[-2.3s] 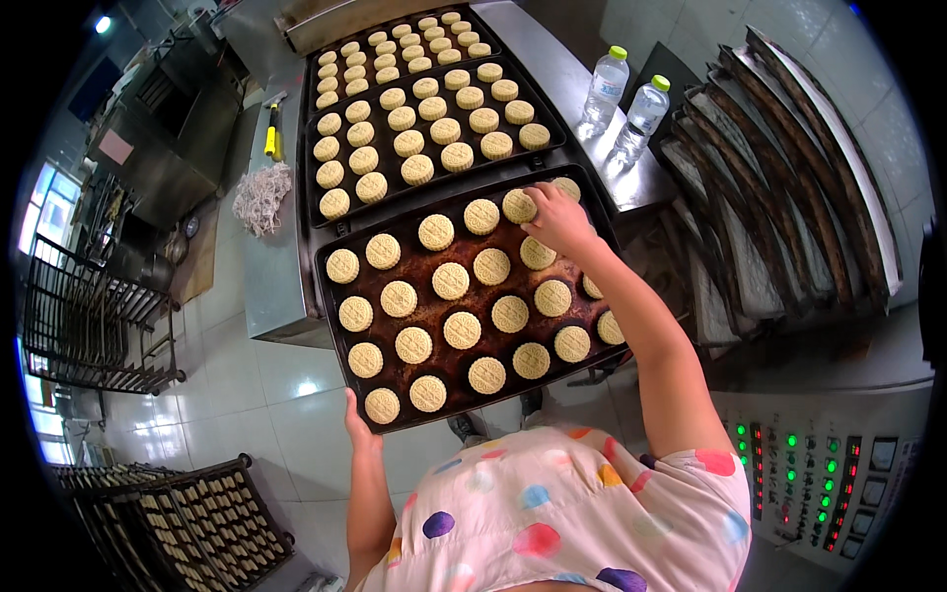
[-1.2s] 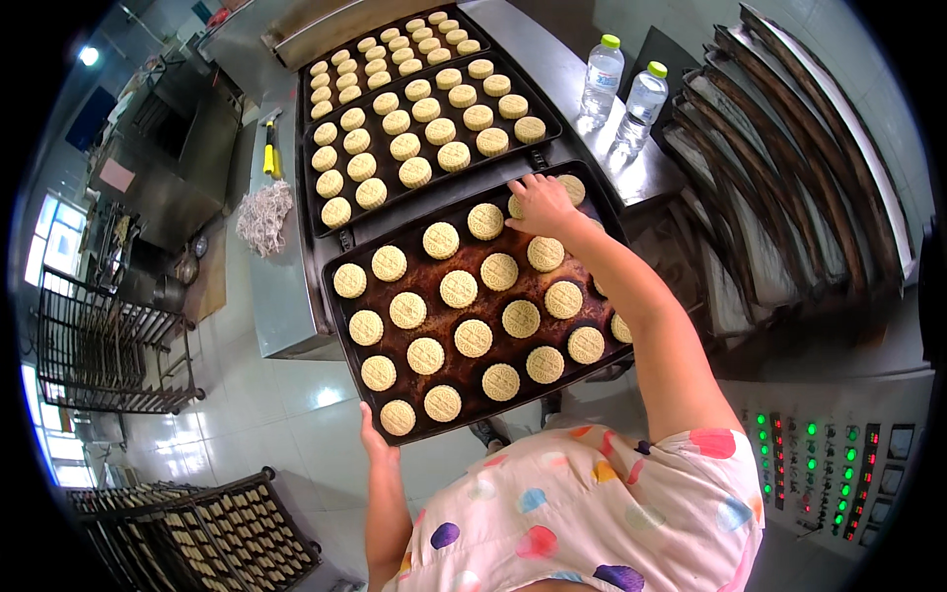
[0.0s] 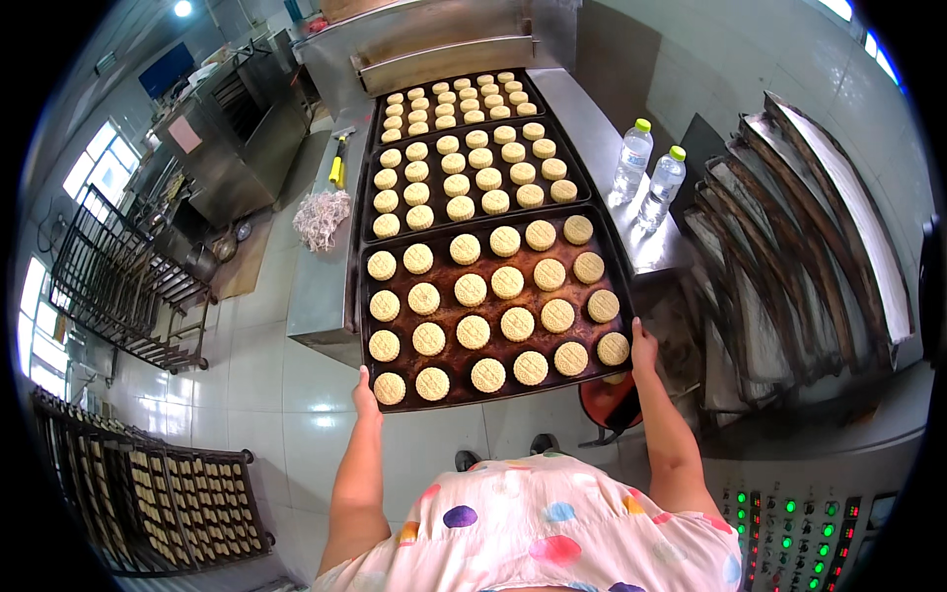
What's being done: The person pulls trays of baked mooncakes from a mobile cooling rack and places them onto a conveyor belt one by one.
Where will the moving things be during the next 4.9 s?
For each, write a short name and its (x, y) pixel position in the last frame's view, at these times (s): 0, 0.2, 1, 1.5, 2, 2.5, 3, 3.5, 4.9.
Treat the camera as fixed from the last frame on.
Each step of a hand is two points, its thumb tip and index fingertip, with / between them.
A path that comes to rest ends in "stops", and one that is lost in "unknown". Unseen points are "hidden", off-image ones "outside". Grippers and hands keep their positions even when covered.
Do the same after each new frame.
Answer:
dark baking tray of mooncakes: (494, 308) (491, 300) (489, 303) (489, 297) (487, 295) stops
left hand: (364, 363)/(378, 367) (363, 362)/(376, 368) (370, 358)/(381, 369) (375, 357)/(388, 371) (376, 354)/(388, 366) (375, 352)/(385, 360) (370, 347)/(379, 353) stops
right hand: (637, 316)/(634, 327) (634, 315)/(631, 326) (642, 311)/(637, 318) (642, 308)/(641, 313) (640, 304)/(638, 309) stops

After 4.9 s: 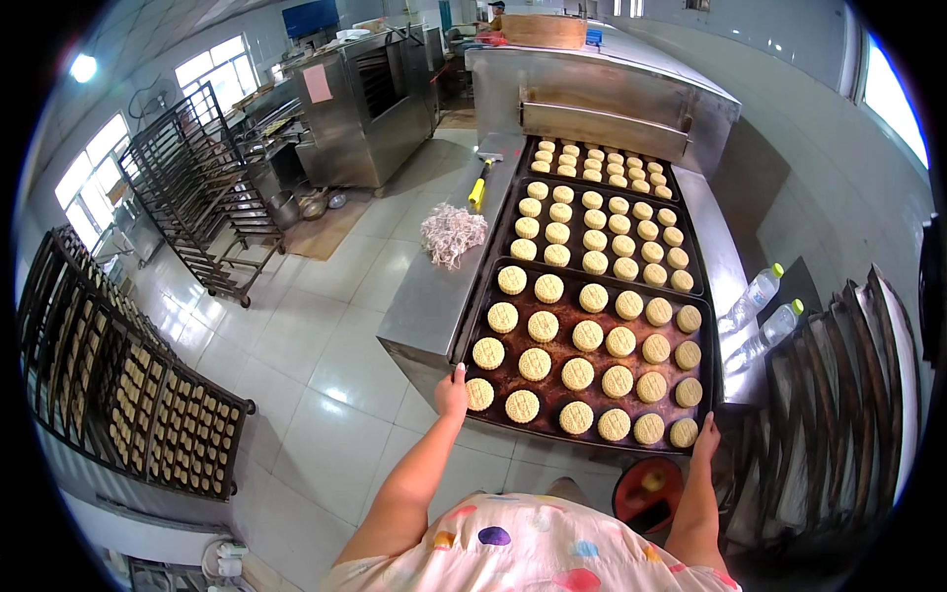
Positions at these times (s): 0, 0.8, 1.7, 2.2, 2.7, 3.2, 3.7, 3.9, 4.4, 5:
left hand: (461, 364)/(460, 377) (462, 362)/(460, 376) (468, 361)/(465, 380) (469, 361)/(467, 380) (469, 361)/(467, 381) (470, 360)/(468, 380) (470, 361)/(466, 380) (470, 361)/(465, 379) (460, 363)/(455, 378) (450, 369)/(447, 393)
right hand: (711, 411)/(704, 418) (710, 413)/(702, 421) (709, 412)/(705, 416) (709, 411)/(704, 415) (709, 411)/(705, 415) (708, 411)/(704, 416) (707, 411)/(704, 416) (706, 414)/(701, 420) (701, 419)/(691, 425) (699, 417)/(687, 428)

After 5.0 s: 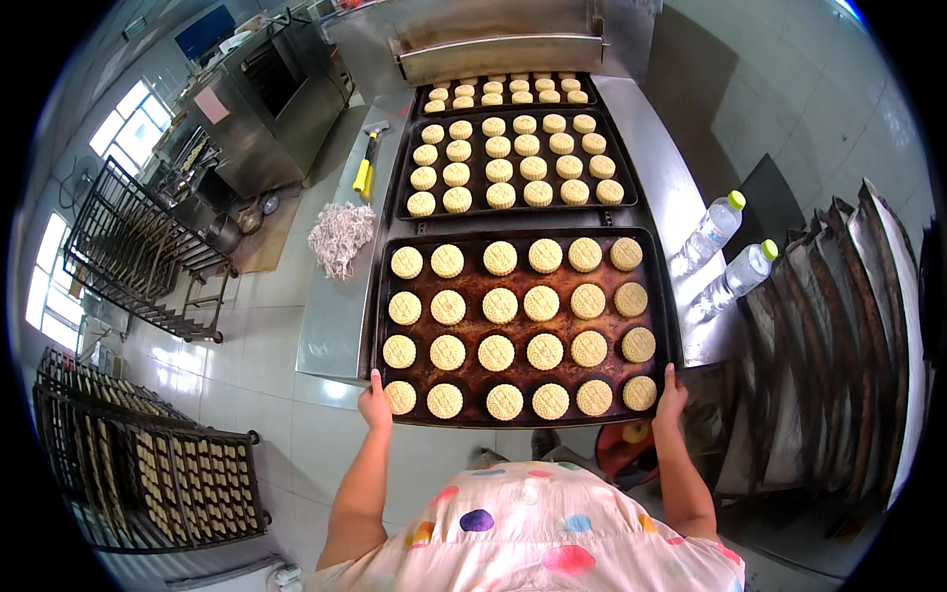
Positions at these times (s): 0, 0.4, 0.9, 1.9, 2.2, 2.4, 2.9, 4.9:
dark baking tray of mooncakes: (521, 326) (523, 321) (519, 325) (515, 301) (515, 302) (514, 301) (517, 301) (502, 303)
left hand: (374, 371)/(384, 393) (376, 369)/(390, 380) (402, 411)/(406, 405) (407, 384)/(410, 373) (408, 382)/(410, 373) (409, 384)/(411, 377) (413, 384)/(411, 383) (379, 373)/(379, 382)
right hand: (672, 365)/(661, 377) (676, 363)/(664, 372) (657, 398)/(650, 396) (648, 363)/(641, 354) (645, 365)/(639, 358) (632, 371)/(631, 363) (625, 374)/(626, 365) (616, 363)/(615, 363)

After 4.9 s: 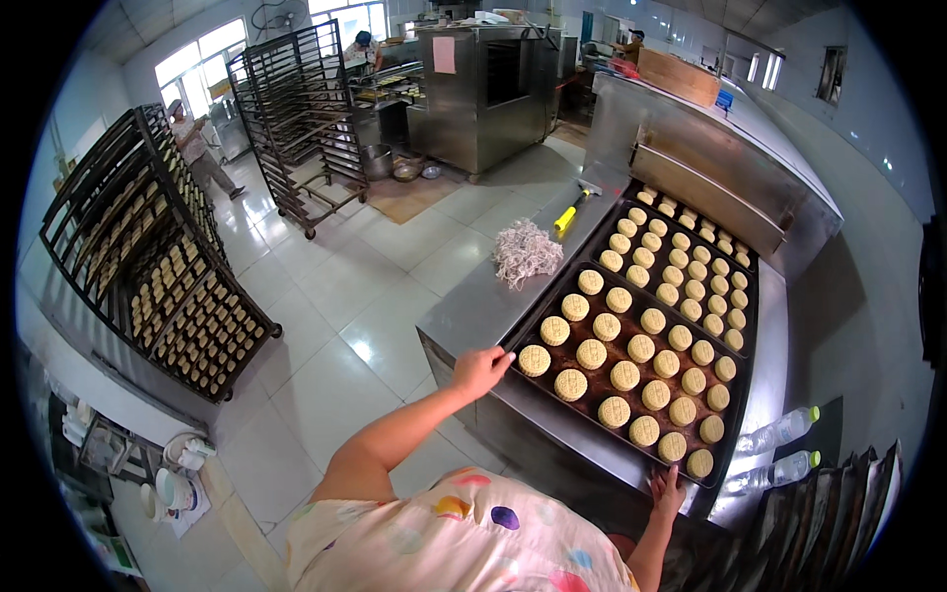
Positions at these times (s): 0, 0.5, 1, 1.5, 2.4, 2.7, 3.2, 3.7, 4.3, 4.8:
left hand: (513, 357)/(502, 365) (504, 342)/(491, 342) (502, 345)/(489, 345) (500, 346)/(488, 347) (495, 351)/(481, 352) (493, 352)/(480, 352) (503, 360)/(479, 353) (519, 369)/(493, 356) (527, 368)/(500, 356) (527, 365)/(502, 356)
right hand: (676, 466)/(671, 468) (667, 458)/(660, 463) (651, 446)/(639, 456) (650, 444)/(637, 449) (646, 442)/(633, 448) (645, 441)/(633, 446) (646, 439)/(633, 445) stops

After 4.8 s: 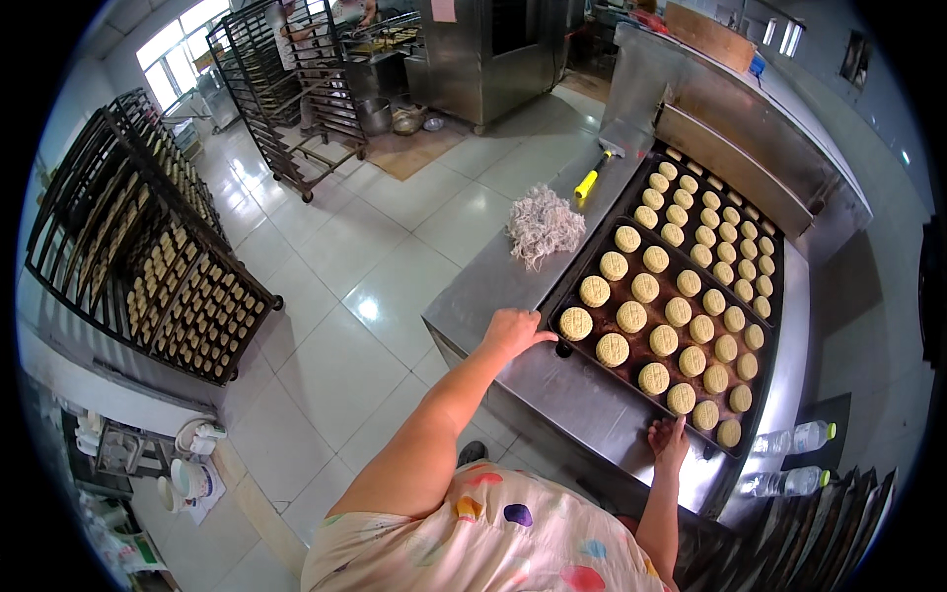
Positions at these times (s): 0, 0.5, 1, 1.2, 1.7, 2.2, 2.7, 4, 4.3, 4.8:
left hand: (555, 338)/(526, 327) (552, 333)/(526, 327) (543, 325)/(525, 325) (540, 325)/(524, 326) (538, 326)/(523, 328) (536, 327)/(521, 329) (535, 329)/(519, 331) (530, 332)/(514, 332) (522, 327)/(505, 328) (501, 340)/(485, 349)
right hand: (685, 416)/(667, 421) (661, 422)/(650, 430) (646, 426)/(644, 434) (646, 426)/(643, 435) (644, 429)/(641, 437) (641, 431)/(639, 438) (640, 433)/(637, 440) (632, 436)/(631, 444) (628, 432)/(627, 440) (621, 444)/(622, 451)

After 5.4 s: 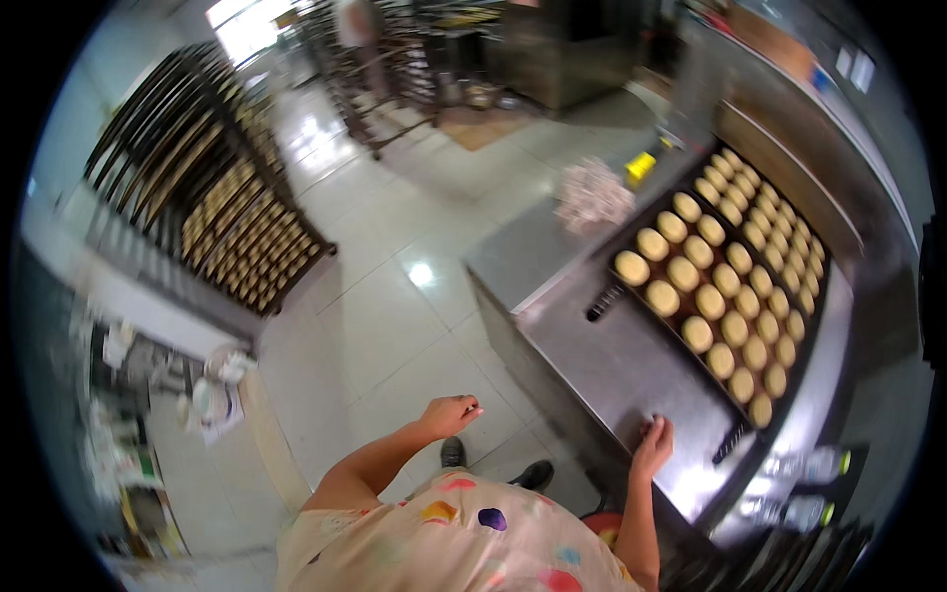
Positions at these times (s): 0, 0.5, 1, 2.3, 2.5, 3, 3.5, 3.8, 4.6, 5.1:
dark baking tray of mooncakes: (218, 207) (218, 207) (218, 207) (208, 201) (209, 202) (207, 209) (214, 218) (220, 246) (314, 322) (536, 449)
left hand: (481, 410)/(472, 407) (349, 419)/(352, 428) (282, 364)/(289, 368) (201, 259)/(202, 259) (202, 262)/(204, 262) (185, 287)/(195, 285) (187, 289)/(198, 298) (190, 313)/(202, 319) (248, 314)/(270, 321) (417, 310)/(437, 325)
right hand: (658, 419)/(651, 419) (392, 377)/(391, 376) (338, 306)/(339, 312) (261, 189)/(263, 193) (262, 191)/(262, 194) (272, 177)/(274, 184) (277, 183)/(292, 194) (294, 211)/(308, 228) (481, 381)/(489, 397) (641, 575)/(617, 575)

